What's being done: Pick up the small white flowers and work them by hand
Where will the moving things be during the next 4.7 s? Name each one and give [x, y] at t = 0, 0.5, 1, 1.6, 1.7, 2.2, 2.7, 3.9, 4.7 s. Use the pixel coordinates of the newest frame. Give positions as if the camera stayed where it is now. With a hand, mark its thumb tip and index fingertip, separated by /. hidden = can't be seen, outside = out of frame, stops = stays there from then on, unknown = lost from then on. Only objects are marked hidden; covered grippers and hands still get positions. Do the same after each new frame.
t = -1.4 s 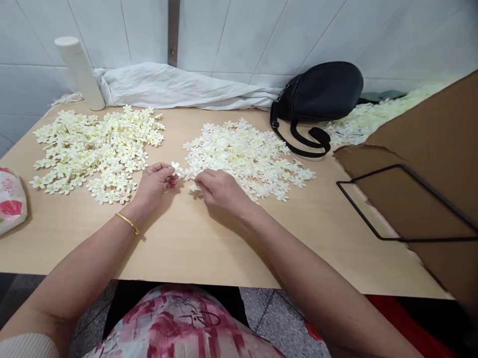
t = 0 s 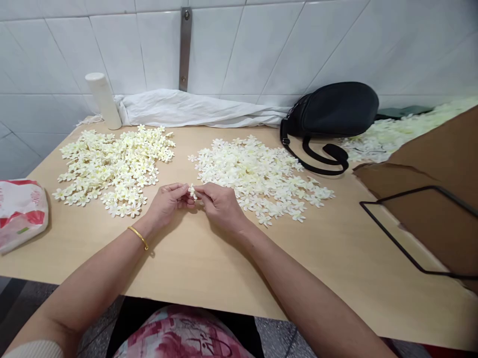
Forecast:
left hand: [192, 186]/[191, 194] [191, 185]/[191, 192] [195, 191]/[195, 191] [196, 189]/[196, 189] [196, 189]/[197, 186] [195, 191]/[191, 189] [188, 179]/[187, 188] [191, 186]/[189, 193] [194, 189]/[193, 191]
right hand: [200, 193]/[190, 196] [200, 193]/[190, 193] [197, 192]/[189, 185] [200, 191]/[200, 202] [199, 192]/[195, 198] [195, 196]/[194, 197] [198, 193]/[193, 190] [197, 192]/[191, 188] [201, 191]/[192, 194]

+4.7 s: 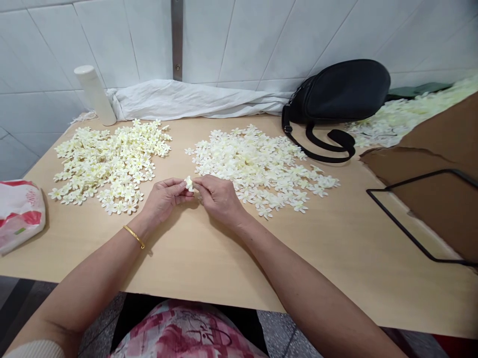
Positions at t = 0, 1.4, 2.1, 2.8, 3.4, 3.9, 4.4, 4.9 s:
small white flower sprig: [189, 184] [182, 179] [190, 184] [190, 184] [186, 181] [186, 183] [175, 175] [176, 176]
left hand: [190, 184]/[189, 185] [182, 183]/[181, 183] [192, 191]/[189, 189] [190, 190]/[187, 188] [185, 183]/[183, 185] [184, 184]/[181, 186] [175, 177]/[173, 180] [176, 177]/[173, 180]
right hand: [197, 185]/[188, 189] [214, 175]/[208, 182] [199, 188]/[192, 192] [200, 185]/[197, 193] [207, 174]/[208, 179] [207, 177]/[204, 185] [204, 179]/[199, 185] [199, 187]/[196, 190]

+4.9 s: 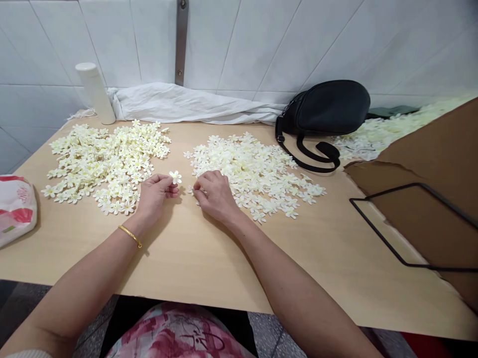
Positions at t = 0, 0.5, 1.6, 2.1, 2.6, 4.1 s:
small white flower sprig: [176, 178] [172, 176] [186, 189] [188, 188] [189, 187] [191, 186]
left hand: [175, 179]/[172, 182] [172, 178]/[169, 180] [188, 183]/[185, 191] [187, 183]/[184, 191] [191, 189]/[188, 191] [190, 187]/[192, 189]
right hand: [197, 189]/[194, 192] [197, 192]/[194, 198] [192, 191]/[188, 199] [193, 190]/[193, 201] [194, 187]/[194, 200] [195, 185]/[193, 191]

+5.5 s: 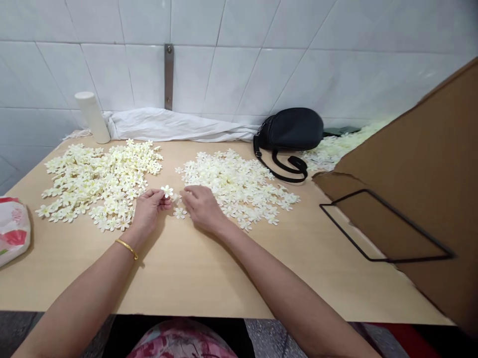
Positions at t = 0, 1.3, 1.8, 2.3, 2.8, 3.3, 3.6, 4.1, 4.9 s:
small white flower sprig: [167, 192] [169, 192] [169, 193] [186, 200] [188, 204] [191, 201] [192, 200] [189, 199] [192, 202]
left hand: [166, 192]/[165, 194] [168, 193]/[166, 197] [168, 193]/[166, 197] [186, 202]/[186, 205] [188, 201]/[188, 205] [191, 201]/[190, 203] [192, 203]/[189, 203] [188, 201]/[184, 202] [190, 202]/[191, 205]
right hand: [186, 202]/[180, 197] [200, 178]/[206, 168] [201, 173]/[205, 164] [191, 202]/[187, 201] [195, 205]/[187, 208] [197, 202]/[191, 205] [198, 199]/[196, 204] [213, 202]/[209, 209] [200, 206]/[196, 213]

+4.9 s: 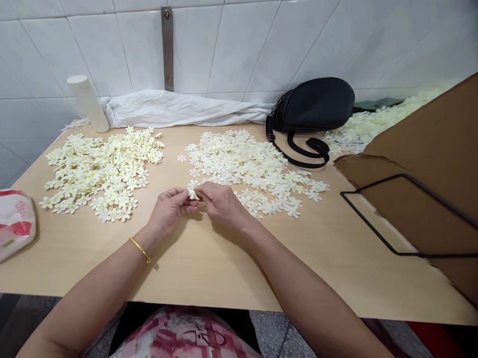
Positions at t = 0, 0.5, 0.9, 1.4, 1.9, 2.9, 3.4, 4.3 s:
right hand: [201, 196]/[197, 203] [199, 196]/[195, 204] [202, 196]/[201, 205] [198, 195]/[197, 205] [199, 195]/[196, 204] [198, 200]/[195, 206] [198, 197]/[198, 207] [233, 182]/[232, 189]

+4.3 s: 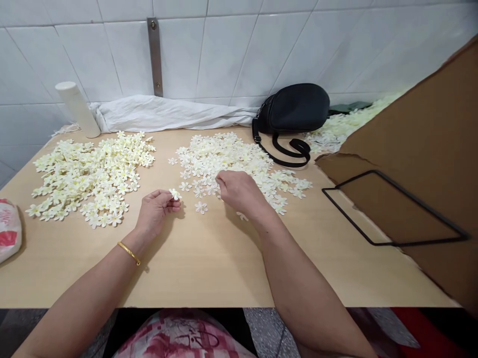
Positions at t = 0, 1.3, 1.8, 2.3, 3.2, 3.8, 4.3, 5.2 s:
left hand: [175, 196]/[172, 198] [182, 195]/[182, 200] [173, 194]/[174, 197] [178, 197]/[178, 201] [180, 192]/[178, 201] [179, 196]/[176, 201] [182, 196]/[181, 200] [181, 199]/[182, 199]
right hand: [222, 183]/[221, 191] [189, 195]/[187, 204] [208, 181]/[204, 187] [186, 199]/[180, 201] [187, 197]/[184, 205] stops

